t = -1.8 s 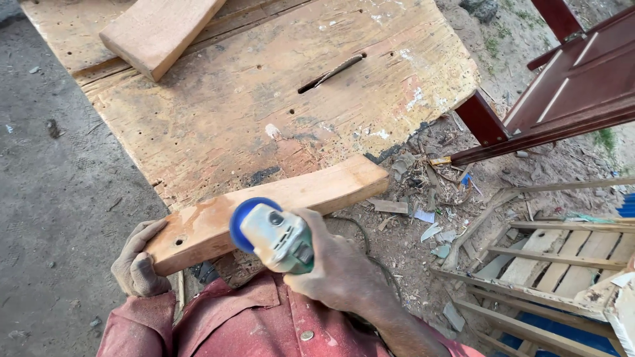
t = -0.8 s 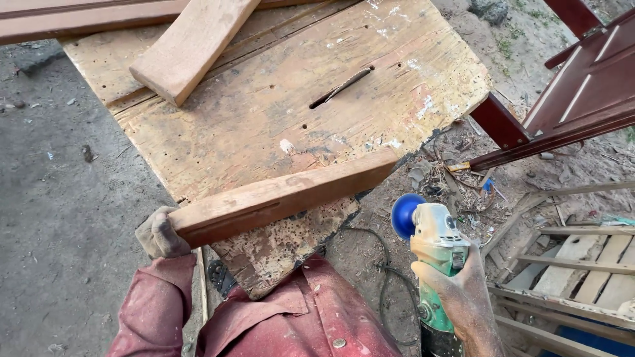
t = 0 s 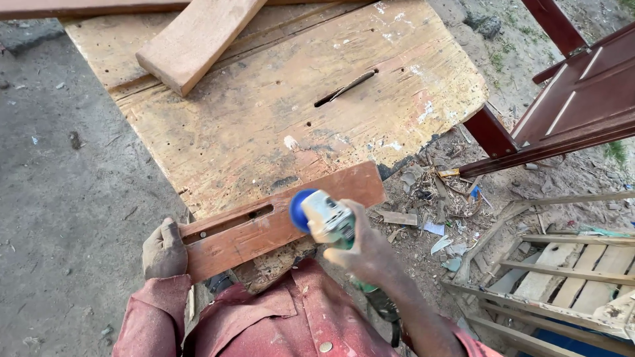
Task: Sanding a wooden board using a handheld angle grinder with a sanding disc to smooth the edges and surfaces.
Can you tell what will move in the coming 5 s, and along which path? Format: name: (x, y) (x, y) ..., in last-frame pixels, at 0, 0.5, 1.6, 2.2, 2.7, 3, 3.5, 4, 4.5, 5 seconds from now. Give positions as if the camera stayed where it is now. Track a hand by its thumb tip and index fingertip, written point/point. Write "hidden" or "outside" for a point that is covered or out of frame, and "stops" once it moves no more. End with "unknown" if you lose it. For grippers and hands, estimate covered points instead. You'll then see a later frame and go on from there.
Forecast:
slotted wooden board: (282, 222) (280, 223) (281, 224) (268, 228) (265, 228) (280, 223) stops
green angle grinder with blue disc: (339, 234) (334, 197) (334, 204) (318, 235) (314, 244) (349, 233) (343, 238) (392, 224) (364, 226) (340, 235)
right hand: (326, 255)/(338, 203) (325, 217)/(337, 172) (323, 226)/(337, 182) (313, 259)/(322, 210) (305, 267)/(317, 218) (341, 255)/(354, 209) (336, 263)/(349, 216) (381, 238)/(399, 202) (356, 247)/(368, 206) (336, 256)/(346, 214)

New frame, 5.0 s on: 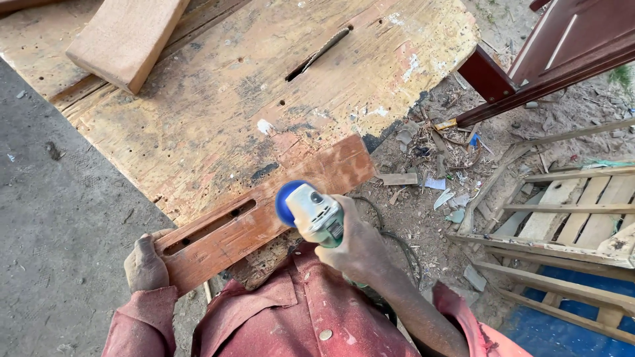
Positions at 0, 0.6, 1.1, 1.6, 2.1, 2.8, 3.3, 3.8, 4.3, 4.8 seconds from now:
green angle grinder with blue disc: (325, 226) (343, 223) (397, 201) (350, 206) (323, 197) (382, 169) (383, 192) (379, 164) (379, 168) (349, 165)
right hand: (322, 251)/(329, 202) (333, 247)/(349, 199) (381, 218)/(404, 179) (339, 228)/(354, 180) (323, 220)/(326, 176) (369, 186)/(389, 152) (372, 212)/(391, 171) (364, 183)/(385, 143) (368, 187)/(385, 148) (336, 191)/(354, 145)

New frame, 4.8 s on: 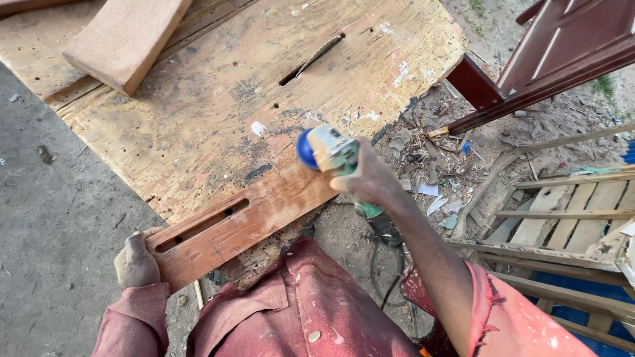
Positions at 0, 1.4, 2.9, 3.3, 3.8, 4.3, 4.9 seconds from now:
green angle grinder with blue disc: (344, 164) (381, 169) (372, 210) (320, 233) (275, 223) (251, 240) (270, 244)
left hand: (137, 236)/(159, 231) (147, 229)/(162, 228) (140, 238)/(163, 231) (151, 231)/(169, 229) (155, 234)/(171, 233) stops
right hand: (332, 189)/(349, 146) (368, 191)/(382, 156) (356, 234)/(378, 191) (311, 261)/(322, 211) (264, 254)/(276, 202) (240, 272)/(249, 216) (263, 273)/(274, 219)

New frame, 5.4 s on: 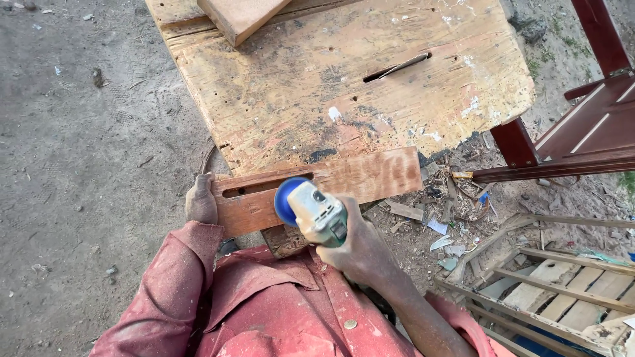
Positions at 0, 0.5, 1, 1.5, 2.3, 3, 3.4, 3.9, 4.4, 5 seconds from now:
slotted wooden board: (316, 189) (315, 188) (316, 190) (310, 195) (315, 197) (315, 195) (302, 196) (308, 193) stops
green angle grinder with blue disc: (329, 227) (335, 228) (343, 228) (363, 216) (333, 183) (335, 184) (356, 218) (359, 230) (415, 217) (391, 221)
right hand: (322, 253)/(330, 202) (326, 253)/(340, 204) (333, 250)/(347, 201) (352, 239)/(367, 194) (325, 208)/(337, 164) (326, 210)/(336, 165) (347, 241)/(361, 195) (351, 250)/(362, 205) (394, 234)/(416, 194) (381, 240)/(396, 200)

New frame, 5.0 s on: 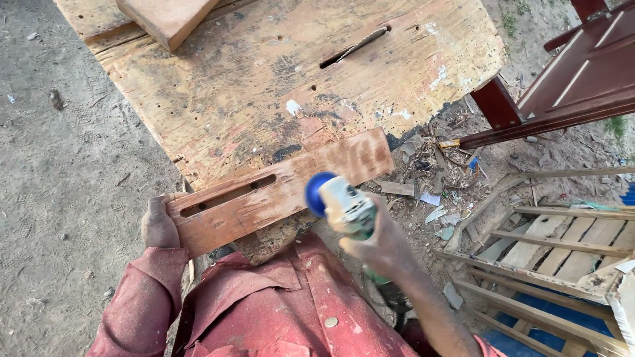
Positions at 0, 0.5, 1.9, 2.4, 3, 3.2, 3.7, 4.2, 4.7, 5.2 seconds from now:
green angle grinder with blue disc: (355, 220) (335, 220) (334, 173) (397, 164) (377, 169) (396, 165) (364, 179) (372, 187) (376, 200) (312, 234)
right hand: (346, 242)/(360, 197) (327, 245)/(341, 197) (324, 198)/(338, 158) (385, 179)/(402, 147) (360, 187)/(378, 151) (387, 185)/(403, 151) (349, 197)/(364, 149) (364, 210)/(379, 167) (367, 222)/(380, 179) (311, 259)/(317, 208)

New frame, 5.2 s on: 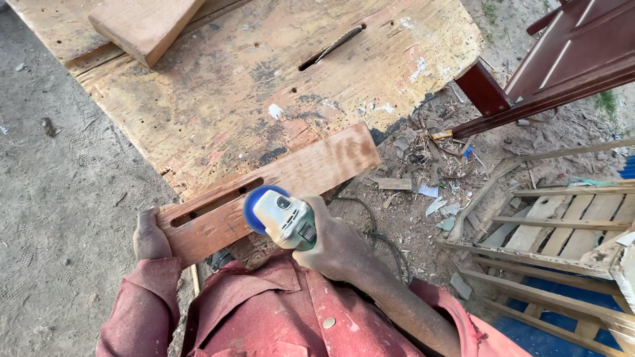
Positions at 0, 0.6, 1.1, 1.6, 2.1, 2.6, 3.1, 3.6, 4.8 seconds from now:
green angle grinder with blue disc: (297, 232) (360, 198) (412, 178) (409, 184) (354, 197) (388, 193) (417, 178) (381, 174) (399, 160)
left hand: (160, 207)/(165, 213) (160, 207)/(166, 216) (160, 198)/(159, 228) (160, 201)/(170, 224) (160, 199)/(160, 228) (158, 202)/(162, 227) (159, 198)/(157, 227) (159, 199)/(166, 224) (158, 199)/(164, 225)
right hand: (297, 256)/(300, 206) (354, 221)/(366, 180) (398, 195)/(416, 161) (399, 202)/(413, 165) (353, 222)/(357, 177) (380, 217)/(392, 175) (403, 196)/(419, 166) (373, 200)/(379, 154) (386, 181)/(405, 140)

